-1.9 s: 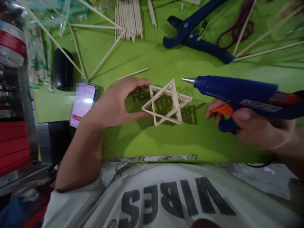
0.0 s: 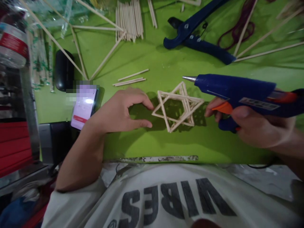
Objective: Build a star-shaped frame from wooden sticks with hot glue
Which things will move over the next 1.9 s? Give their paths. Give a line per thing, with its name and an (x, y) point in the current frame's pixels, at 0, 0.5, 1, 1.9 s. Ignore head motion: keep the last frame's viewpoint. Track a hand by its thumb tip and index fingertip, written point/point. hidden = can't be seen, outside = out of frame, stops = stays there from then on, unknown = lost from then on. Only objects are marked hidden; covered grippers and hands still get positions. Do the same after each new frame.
star-shaped wooden stick frame: (178, 107) (178, 108) (177, 106) (170, 98)
blue hot glue gun: (242, 97) (238, 98) (240, 99) (235, 103)
left hand: (157, 125)/(151, 110) (156, 118)/(161, 96) (154, 116)/(154, 99) (153, 115)/(156, 75)
right hand: (226, 111)/(212, 109) (218, 112)/(209, 110) (221, 112)/(211, 110) (209, 115)/(203, 115)

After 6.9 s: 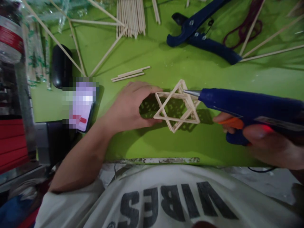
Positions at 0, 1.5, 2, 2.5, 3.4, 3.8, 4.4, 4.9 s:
star-shaped wooden stick frame: (177, 106) (178, 106) (178, 106) (178, 106) (177, 102) (178, 110) (178, 111) (178, 114)
blue hot glue gun: hidden (231, 106) (230, 107) (233, 109) (239, 99) (240, 100) (237, 101) (236, 101)
left hand: (160, 119)/(163, 94) (159, 117)/(162, 93) (159, 117)/(164, 94) (159, 117)/(163, 95) (161, 120)/(156, 94) (159, 123)/(153, 109) (155, 114)/(161, 94) (157, 120)/(160, 97)

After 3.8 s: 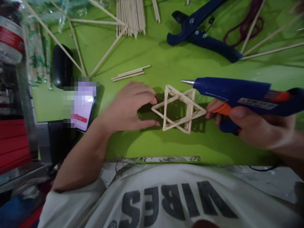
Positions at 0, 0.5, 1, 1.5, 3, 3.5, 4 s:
blue hot glue gun: (241, 98) (237, 99) (236, 99) (237, 104) (241, 107) (264, 86) (270, 78)
left hand: (159, 122)/(153, 109) (155, 114)/(161, 93) (157, 120)/(161, 96) (159, 117)/(158, 95) stops
right hand: (223, 112)/(213, 109) (221, 113)/(213, 110) (221, 111)/(209, 110) (216, 117)/(217, 125) (214, 123)/(209, 121) (243, 122)/(207, 103) (222, 119)/(210, 102)

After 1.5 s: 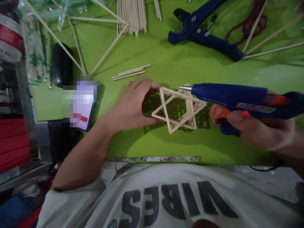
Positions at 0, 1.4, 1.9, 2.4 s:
blue hot glue gun: (239, 103) (243, 107) (269, 84) (274, 77)
right hand: (218, 116)/(219, 125) (216, 122)/(210, 121) (246, 122)/(209, 102) (225, 119)/(211, 102)

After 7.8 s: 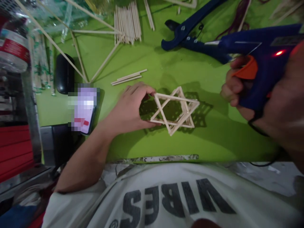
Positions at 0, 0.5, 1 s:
star-shaped wooden stick frame: (175, 110) (170, 105) (166, 98)
blue hot glue gun: hidden (268, 47) (277, 35)
left hand: (159, 122)/(155, 97) (158, 120)/(149, 94) (157, 120)/(145, 90)

